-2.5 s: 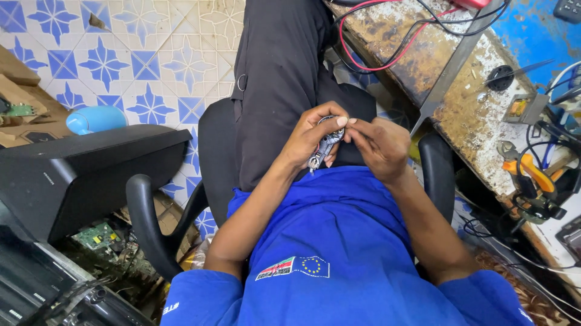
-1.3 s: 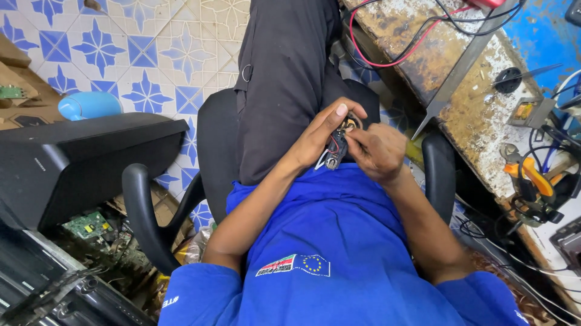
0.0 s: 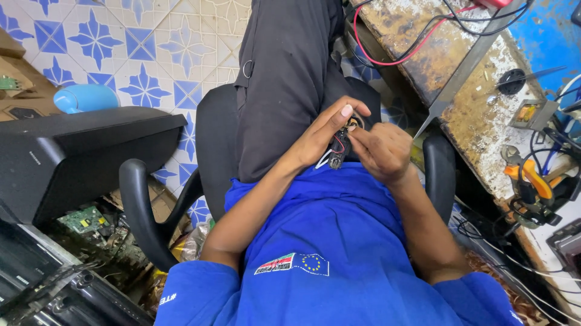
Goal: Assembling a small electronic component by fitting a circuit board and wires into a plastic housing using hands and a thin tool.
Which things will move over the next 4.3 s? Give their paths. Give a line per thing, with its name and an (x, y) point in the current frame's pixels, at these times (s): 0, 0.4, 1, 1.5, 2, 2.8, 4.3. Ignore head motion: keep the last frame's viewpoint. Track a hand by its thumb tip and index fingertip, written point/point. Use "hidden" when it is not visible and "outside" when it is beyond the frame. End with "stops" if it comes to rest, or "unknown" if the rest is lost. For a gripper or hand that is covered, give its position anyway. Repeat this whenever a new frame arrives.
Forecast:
right hand: (351, 135)/(351, 129) (346, 137)/(347, 132) (347, 139)/(344, 133) (347, 141)/(345, 134) (355, 138)/(347, 134) (364, 136)/(352, 133) (354, 136)/(341, 134)

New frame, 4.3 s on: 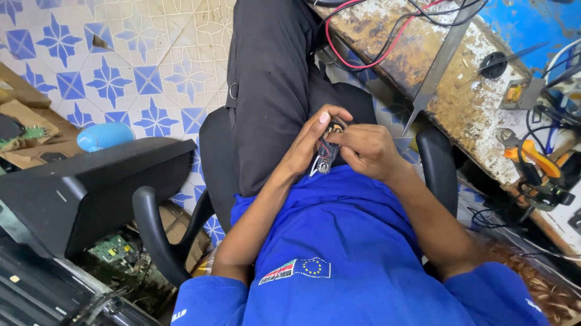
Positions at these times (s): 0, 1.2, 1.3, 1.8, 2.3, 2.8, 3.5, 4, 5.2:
black plastic switch housing with brass contacts and wires: (328, 148) (331, 145) (330, 145) (332, 145) (337, 146) (338, 146) (337, 147) (329, 150) (338, 154)
left hand: (324, 117)/(349, 115) (326, 116)/(351, 115) (326, 117)/(350, 114) (328, 116)/(351, 111) (332, 120)/(351, 107) (336, 120)/(355, 103) (331, 121)/(353, 108) (328, 117)/(356, 110) (341, 126)/(362, 113)
right hand: (339, 140)/(326, 140) (338, 139)/(335, 132) (338, 140)/(335, 133) (333, 143)/(335, 132) (338, 139)/(337, 128) (337, 140)/(336, 127) (340, 139)/(336, 131) (341, 141)/(333, 135) (340, 146)/(341, 136)

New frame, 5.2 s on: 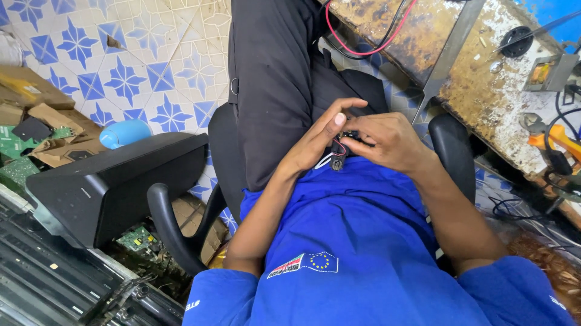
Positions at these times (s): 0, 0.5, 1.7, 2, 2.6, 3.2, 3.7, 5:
black plastic switch housing with brass contacts and wires: (340, 147) (334, 148) (330, 169) (330, 170) (330, 170) (333, 167) (338, 135) (315, 112)
left hand: (341, 118)/(365, 102) (337, 111)/(368, 101) (345, 124)/(365, 136) (354, 132)/(361, 151) (355, 131)/(352, 154) (338, 129)/(357, 159) (332, 120)/(359, 98) (305, 108)/(311, 81)
right hand: (343, 138)/(344, 127) (350, 133)/(341, 131) (343, 160)/(334, 160) (344, 162)/(338, 160) (336, 165)/(345, 162) (347, 151)/(342, 148) (359, 122)/(354, 117) (336, 155)/(329, 124)

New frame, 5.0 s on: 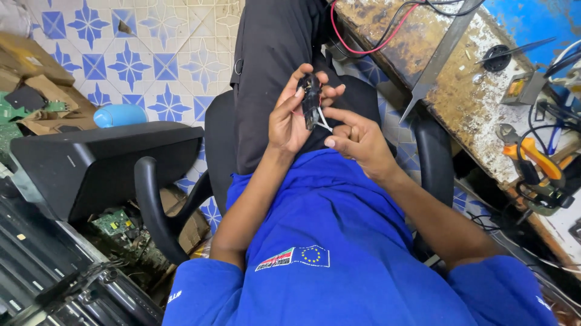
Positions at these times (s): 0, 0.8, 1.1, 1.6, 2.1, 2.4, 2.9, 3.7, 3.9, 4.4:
black plastic switch housing with brass contacts and wires: (310, 98) (308, 103) (302, 103) (300, 104) (309, 108) (312, 111) (322, 117) (321, 111) stops
left hand: (302, 92)/(311, 68) (300, 95)/(308, 69) (295, 97)/(306, 72) (293, 97)/(304, 72) (300, 100)/(308, 75) (305, 103)/(315, 78) (318, 108)/(333, 83) (315, 110)/(312, 85) stops
right hand: (326, 141)/(322, 113) (327, 142)/(322, 119) (321, 152)/(317, 124) (324, 154)/(319, 135) (336, 136)/(334, 122) (333, 139)/(328, 122) (333, 136)/(332, 124) (334, 136)/(335, 128) (335, 135)/(333, 130) (334, 135)/(331, 137)

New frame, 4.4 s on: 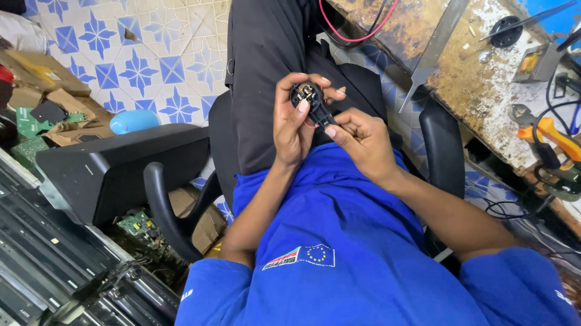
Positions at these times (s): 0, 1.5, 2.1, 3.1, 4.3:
left hand: (304, 105)/(303, 76) (303, 114)/(304, 81) (303, 114)/(303, 82) (296, 114)/(306, 76) (295, 113)/(304, 75)

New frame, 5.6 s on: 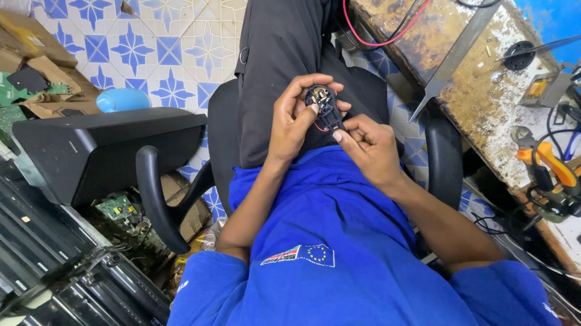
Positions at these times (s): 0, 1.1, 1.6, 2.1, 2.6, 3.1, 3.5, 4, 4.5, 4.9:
black plastic switch housing with brass contacts and wires: (324, 107) (312, 153) (302, 175) (300, 174) (306, 173) (306, 172) (304, 172) (308, 170) (311, 167) (312, 168)
left hand: (318, 107)/(329, 80) (298, 155)/(303, 111) (293, 180)/(301, 137) (293, 176)/(307, 137) (300, 179)/(313, 140) (302, 179)/(316, 141) (302, 180)/(315, 141) (309, 183)/(316, 136) (316, 180)/(320, 137) (319, 177)/(321, 137)
right hand: (337, 132)/(338, 132) (386, 172)/(390, 169) (327, 186)/(328, 179) (328, 178)/(327, 173) (331, 176)/(328, 172) (330, 175)/(329, 170) (331, 174)/(329, 170) (328, 176)/(325, 170) (324, 172)/(322, 167) (327, 170)/(325, 164)

